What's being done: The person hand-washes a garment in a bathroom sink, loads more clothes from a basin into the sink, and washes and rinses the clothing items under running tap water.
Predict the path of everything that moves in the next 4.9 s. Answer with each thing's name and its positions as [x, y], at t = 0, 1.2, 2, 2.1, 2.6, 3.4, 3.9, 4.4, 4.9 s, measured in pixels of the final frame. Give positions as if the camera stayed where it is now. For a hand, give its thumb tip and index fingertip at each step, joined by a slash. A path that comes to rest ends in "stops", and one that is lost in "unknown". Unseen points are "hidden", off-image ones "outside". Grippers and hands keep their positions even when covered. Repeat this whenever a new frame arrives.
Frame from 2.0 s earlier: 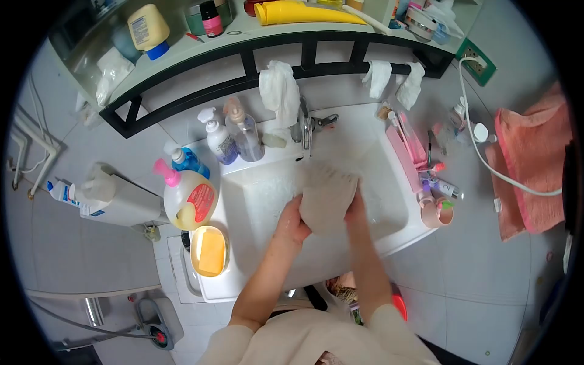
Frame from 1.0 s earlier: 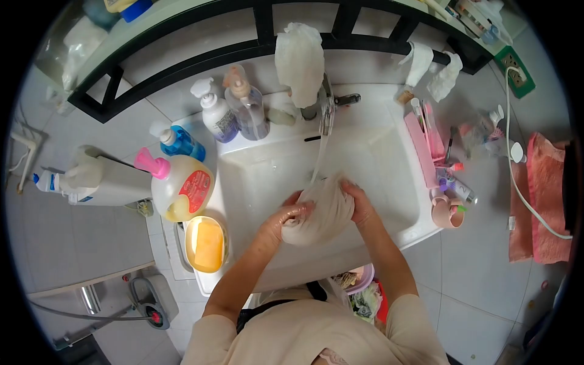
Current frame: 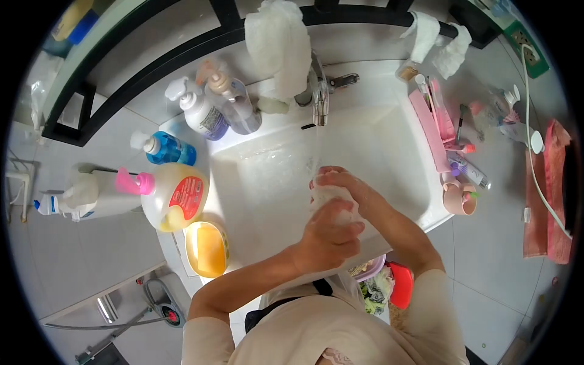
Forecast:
off-white garment: [332, 203] [376, 261] [356, 251] stops
white round basin: hidden [351, 282] [351, 282] [351, 282] [344, 285] [360, 313] [400, 241] [368, 184] [350, 171]
green and white garment with black floral print: hidden [367, 288] [367, 288] [367, 288] [367, 288] [385, 312] [400, 300] [316, 247] [292, 238]
olive green garment: hidden hidden hidden [365, 306] [365, 306] [359, 341] [348, 306] hidden hidden
left hand: [348, 242]/[349, 244] [380, 296]/[386, 270] [361, 271]/[352, 263] [363, 279]/[356, 272] [365, 282]/[355, 275] [374, 294]/[370, 288] [359, 250]/[353, 227] [281, 215]/[305, 213] [271, 213]/[281, 204]
right hand: [323, 178]/[315, 179] [405, 244]/[401, 242] [373, 296]/[375, 295] [378, 304]/[379, 305] [381, 297]/[381, 298] [396, 330]/[397, 331] [451, 309]/[456, 297] [393, 248]/[400, 238] [366, 226]/[375, 215]

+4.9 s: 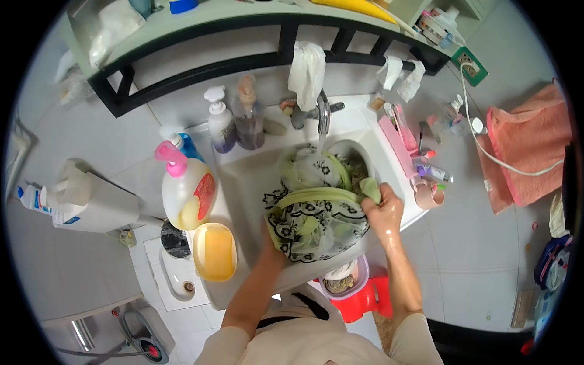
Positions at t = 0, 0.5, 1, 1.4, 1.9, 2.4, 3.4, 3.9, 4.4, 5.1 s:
white round basin: [333, 187] [328, 195] [339, 183] [349, 188] [355, 188] [368, 171] [381, 307] [358, 309] [375, 292] [375, 292]
green and white garment with black floral print: [317, 208] [307, 194] [286, 206] [278, 209] [278, 209] [268, 199] [291, 197] [267, 174] [269, 188] [272, 188]
small pale pink garment: hidden hidden hidden hidden [336, 187] [347, 183] [323, 179] stops
beige speckled garment: [357, 167] [338, 174] [338, 162] [332, 167] [318, 223] [319, 216] stops
small mint patterned cloth: hidden hidden hidden hidden [296, 201] [281, 206] [275, 196] [270, 196] [265, 196] [279, 201]
olive green garment: hidden hidden [329, 218] [298, 242] stops
left hand: [280, 210]/[287, 204] [322, 207]/[321, 185] [286, 218]/[280, 198] [352, 197]/[356, 180] [296, 213]/[284, 198] [280, 212]/[268, 205] [274, 216]/[259, 201] [253, 207]/[251, 196] [265, 213]/[257, 201] [279, 213]/[268, 202]
right hand: [366, 201]/[370, 194] [359, 172]/[367, 177] [366, 171]/[375, 169] [372, 196]/[386, 200] [383, 197]/[390, 201] [400, 180]/[410, 180] [383, 335]/[384, 333] [348, 322]/[347, 321] [366, 298]/[364, 298] [340, 182]/[345, 175]

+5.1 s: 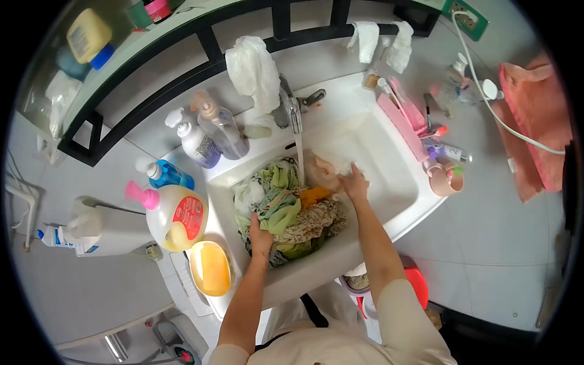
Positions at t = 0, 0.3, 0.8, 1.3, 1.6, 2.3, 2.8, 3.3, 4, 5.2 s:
green and white garment with black floral print: [267, 194] [279, 191] [271, 202] stops
small pale pink garment: [324, 171] [329, 167] [360, 170] [345, 173] [347, 170] [328, 164] [299, 165] [304, 178] [302, 175] [308, 175]
left hand: [275, 221]/[263, 210] [279, 222]/[272, 197] [361, 167]/[358, 159] [346, 157]/[337, 152] [340, 155]/[332, 153] [317, 156]/[312, 156] [279, 158]/[292, 154] [299, 152]/[280, 151] [319, 179]/[315, 166] [312, 165]/[315, 163]
right hand: [342, 176]/[348, 167] [343, 161]/[342, 161] [360, 160]/[353, 164] [355, 161]/[353, 162] [362, 154]/[357, 154] [346, 156]/[345, 152] [311, 152]/[309, 142] [302, 161]/[301, 153] [291, 164]/[293, 157] [316, 161]/[313, 157]

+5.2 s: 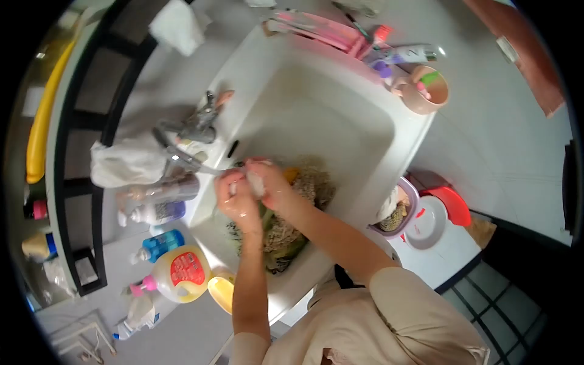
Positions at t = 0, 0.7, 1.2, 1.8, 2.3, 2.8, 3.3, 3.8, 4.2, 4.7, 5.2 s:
small pale pink garment: [251, 182] [228, 185] [270, 208] hidden hidden [372, 222] [419, 220] stops
beige speckled garment: [301, 201] [301, 201] [301, 201] [301, 201] [301, 201] [301, 201] [301, 201] [296, 189] [285, 207] [280, 151] [308, 130]
left hand: [240, 180]/[241, 176] [235, 172]/[235, 168] [292, 219]/[295, 219] [318, 241]/[319, 236] [315, 258]/[317, 250] [382, 248]/[380, 240] [428, 254]/[426, 241] [283, 237]/[268, 226] [254, 240]/[238, 228] [199, 198]/[210, 191] [311, 167]/[287, 143]
right hand: [249, 164]/[248, 159] [243, 174]/[246, 172] [245, 199]/[253, 205] [272, 239]/[275, 234] [271, 227]/[276, 224] [395, 258]/[396, 241] [440, 242]/[441, 235] [354, 247]/[350, 234] [285, 229]/[280, 213] [273, 155]/[260, 136] [312, 159]/[304, 131]

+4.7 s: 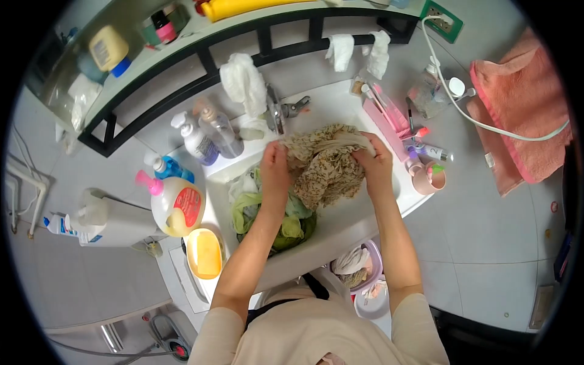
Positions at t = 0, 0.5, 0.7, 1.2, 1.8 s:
beige speckled garment: [326, 164] [334, 168] [332, 190] [332, 190] [344, 180]
small mint patterned cloth: hidden hidden hidden [301, 184] [300, 160]
left hand: [283, 147]/[291, 149] [330, 193]/[325, 166] [323, 189]/[320, 168] [296, 184]/[287, 175] [338, 170]/[329, 158]
right hand: [354, 151]/[353, 137] [335, 187]/[340, 166] [331, 186]/[335, 178] [356, 172]/[357, 171] [360, 168]/[360, 168]

